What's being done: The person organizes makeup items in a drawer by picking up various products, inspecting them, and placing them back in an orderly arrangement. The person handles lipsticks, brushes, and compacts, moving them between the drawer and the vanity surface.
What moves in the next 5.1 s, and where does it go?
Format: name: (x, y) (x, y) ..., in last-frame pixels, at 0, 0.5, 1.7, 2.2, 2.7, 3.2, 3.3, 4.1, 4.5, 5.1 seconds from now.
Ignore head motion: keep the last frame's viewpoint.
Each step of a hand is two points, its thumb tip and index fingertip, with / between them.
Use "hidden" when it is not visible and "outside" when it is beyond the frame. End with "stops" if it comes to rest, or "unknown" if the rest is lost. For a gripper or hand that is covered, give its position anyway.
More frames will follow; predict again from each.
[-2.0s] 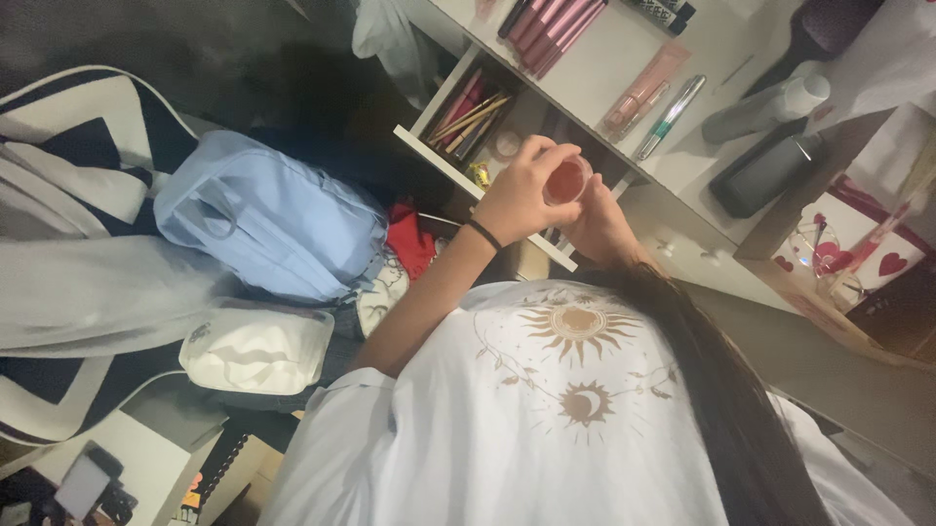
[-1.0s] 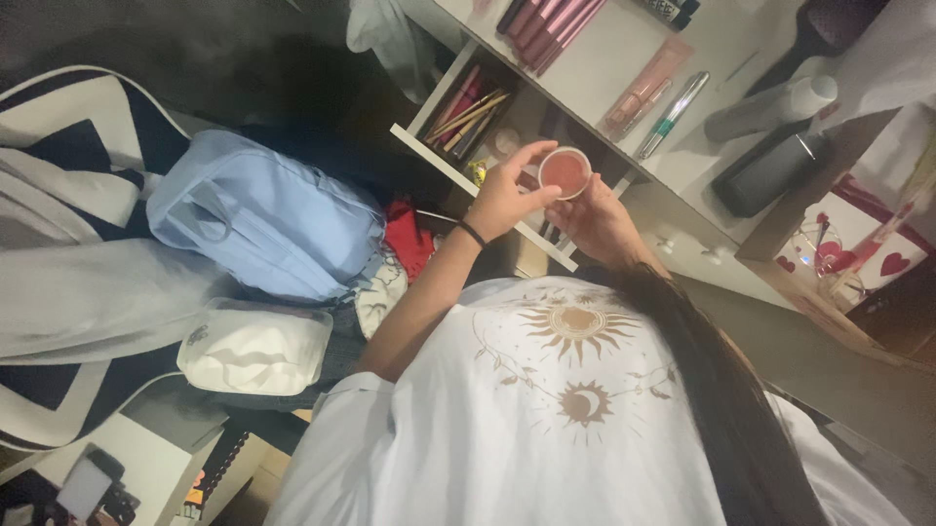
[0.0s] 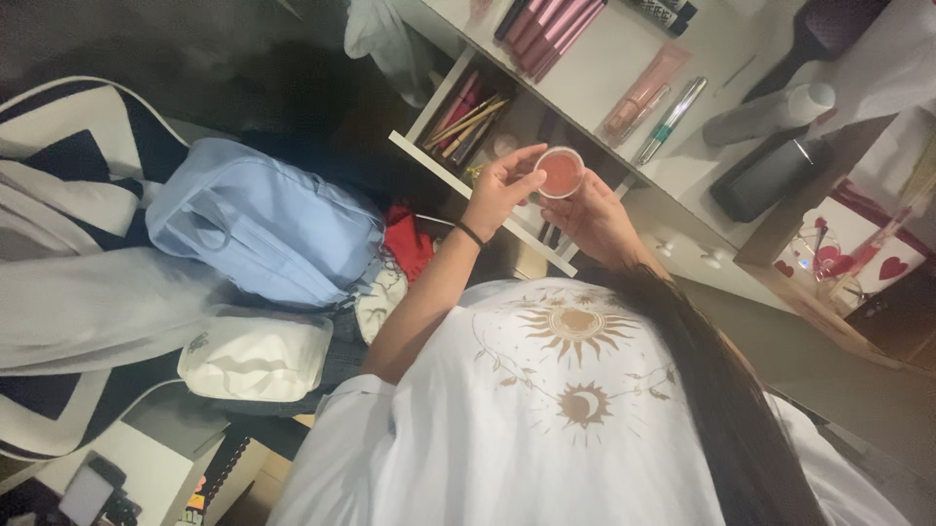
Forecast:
round coral blush pot with clear white rim: (559, 172) (559, 165) (635, 52) (638, 44) stops
round purple blush compact: hidden hidden hidden hidden hidden hidden hidden hidden (550, 148) (561, 171)
left hand: (541, 176)/(545, 149) (545, 166)/(543, 143) (533, 162)/(533, 146) (538, 165)/(533, 146) (555, 158)/(550, 140) (564, 154)/(557, 153) (564, 153)/(557, 153) (562, 160)/(554, 148) (548, 168)/(551, 124) (563, 200)/(558, 139)
right hand: (583, 178)/(563, 167) (549, 191)/(565, 132) (624, 67)/(644, 30) (625, 64)/(652, 16) (573, 188)/(576, 166) (565, 220)/(565, 201) (566, 220)/(566, 202) (568, 215)/(569, 196) (576, 195)/(580, 182) (600, 159)/(562, 156)

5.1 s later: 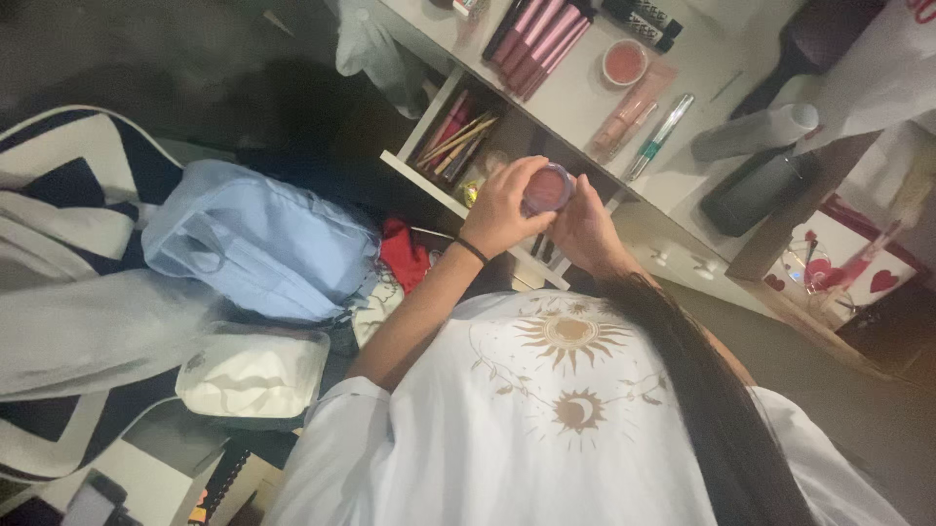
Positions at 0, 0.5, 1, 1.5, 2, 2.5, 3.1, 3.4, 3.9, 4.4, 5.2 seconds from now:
round purple blush compact: (547, 190) (549, 219) (553, 236) (554, 240) (562, 226) (565, 218) (568, 214) (568, 215) (576, 205) (568, 200) (590, 128)
left hand: (549, 218)/(542, 159) (556, 236)/(542, 174) (569, 248)/(559, 181) (564, 248)/(581, 188) (579, 239)/(573, 178) (577, 234)/(575, 177) (574, 219)/(575, 177) (574, 218)/(576, 178) (575, 231)/(576, 158) (577, 224)/(569, 158) (578, 162)/(572, 104)
right hand: (585, 177)/(549, 174) (596, 190)/(552, 182) (616, 197)/(554, 189) (611, 216)/(531, 199) (609, 206)/(536, 199) (606, 208)/(543, 194) (594, 194)/(535, 190) (588, 195)/(534, 193) (618, 187)/(559, 187) (594, 185)/(550, 179) (617, 155)/(615, 135)

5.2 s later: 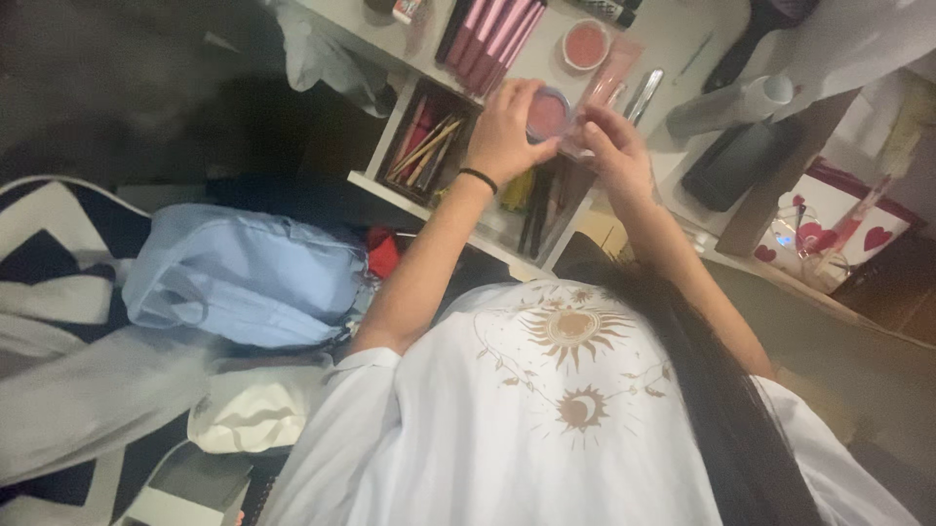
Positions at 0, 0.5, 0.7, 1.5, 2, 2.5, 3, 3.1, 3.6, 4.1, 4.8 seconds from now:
round purple blush compact: (546, 114) (573, 95) (574, 96) (585, 79) stops
left hand: (553, 142)/(537, 82) (567, 126)/(556, 67) (568, 126)/(557, 67) (538, 141)/(530, 88) (503, 215)/(500, 197) (497, 216)/(494, 202) (498, 217)/(495, 204) (497, 216)/(494, 203) (498, 215)/(495, 201) (501, 212)/(501, 197) (542, 199)/(528, 161)
right hand: (592, 129)/(588, 109) (603, 191)/(600, 173) (597, 200)/(592, 185) (582, 193)/(579, 179) (549, 223)/(546, 210) (566, 190)/(567, 180) (576, 174)/(580, 166) (580, 196)/(588, 178) (579, 170)/(584, 169) (576, 169)/(578, 170) (554, 180)/(547, 166)

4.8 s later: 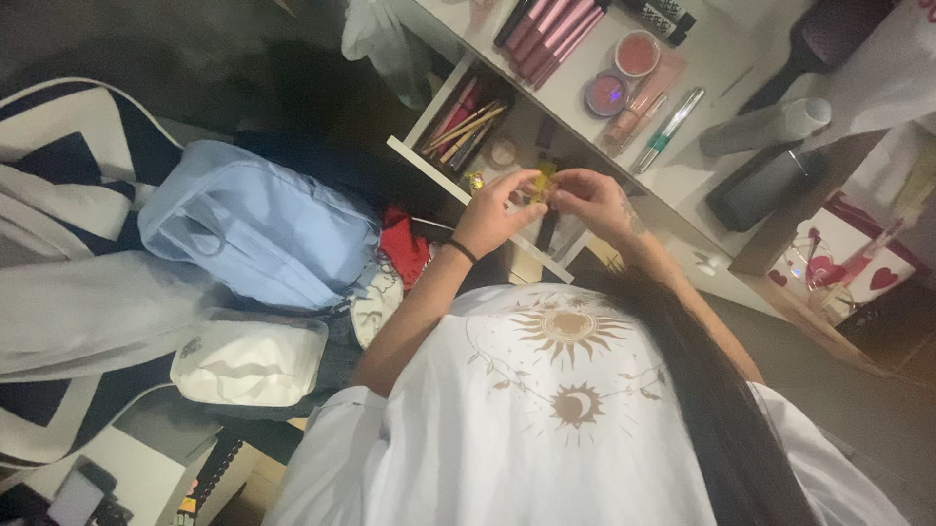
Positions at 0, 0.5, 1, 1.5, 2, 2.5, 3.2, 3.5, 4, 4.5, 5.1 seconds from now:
thin pink makeup brush: (547, 190) (534, 187) (532, 185) (538, 183) (543, 189) (560, 162) (523, 103) (550, 58) (560, 49) (566, 47) (572, 44)
left hand: (545, 210)/(535, 172) (538, 174)/(535, 164) (517, 145)/(518, 150) (514, 137)/(527, 138) (519, 142)/(535, 147) (548, 177)/(559, 168) (521, 117)/(523, 103) (531, 84)/(524, 68) (546, 71)/(543, 55) (550, 70)/(550, 55) (556, 68)/(555, 57)
right hand: (558, 195)/(553, 180) (548, 204)/(546, 193) (552, 218)/(543, 208) (563, 212)/(546, 212) (560, 216)/(542, 215) (565, 199)/(552, 197) (566, 150)/(565, 142) (566, 105)/(564, 67) (558, 92)/(557, 48) (564, 99)/(565, 57) (568, 100)/(568, 58)

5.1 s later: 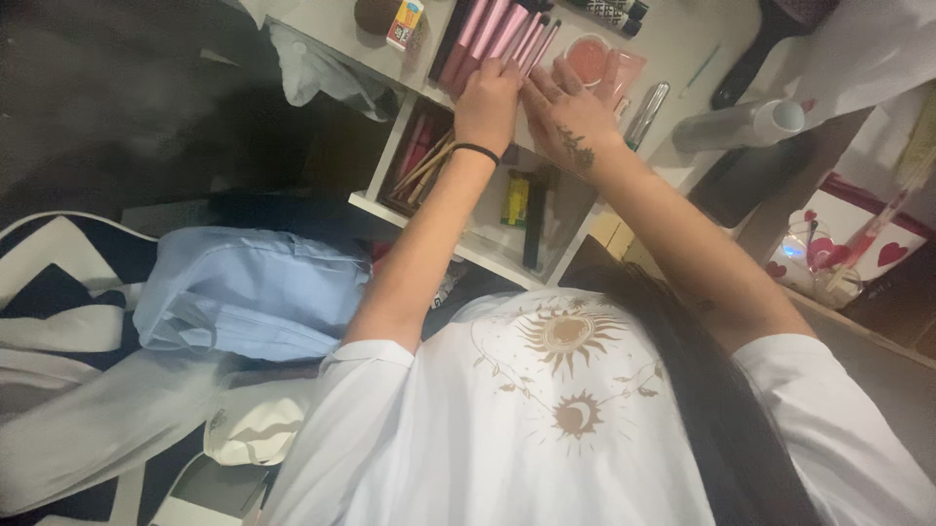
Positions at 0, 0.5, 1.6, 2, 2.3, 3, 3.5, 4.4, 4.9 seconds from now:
left hand: (516, 82)/(512, 72) (525, 86)/(518, 38) (509, 116)/(509, 63) (509, 122)/(505, 76) (498, 136)/(490, 89) (476, 240)/(475, 228) (480, 250)/(480, 237) stops
right hand: (534, 115)/(525, 73) (535, 120)/(530, 81) (530, 134)/(539, 72) (546, 137)/(561, 83) (548, 145)/(565, 87) (553, 238)/(550, 212) (549, 245)/(544, 220) (538, 206)/(543, 161) (545, 193)/(552, 172)

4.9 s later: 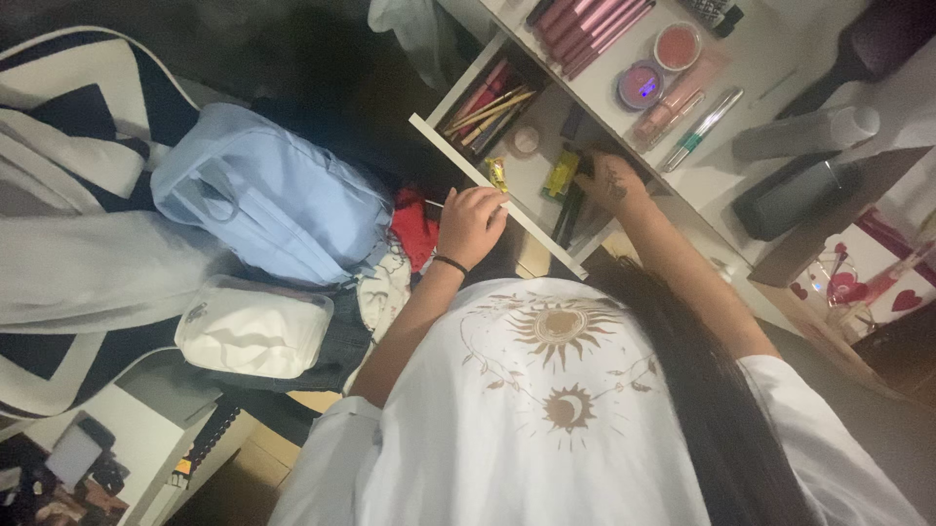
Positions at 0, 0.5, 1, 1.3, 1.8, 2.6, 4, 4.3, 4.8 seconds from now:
pair of black makeup brushes: (573, 200) (575, 198) (569, 193) (574, 181) (572, 171) (568, 179) (566, 171) (570, 139) (554, 70)
left hand: (503, 211)/(505, 199) (507, 210)/(508, 200) (554, 194)/(554, 162) (571, 194)/(571, 163) (567, 180)/(579, 170) (564, 186)/(579, 177) (569, 179)/(580, 170) (559, 167)/(565, 149) (538, 114)/(537, 98)
right hand: (578, 179)/(589, 162) (583, 167)/(588, 156) (585, 179)/(582, 171) (600, 173)/(600, 160) (614, 154)/(636, 124) (624, 147)/(600, 153) (595, 164)/(587, 155) (621, 125)/(608, 111) (624, 33)/(635, 1)

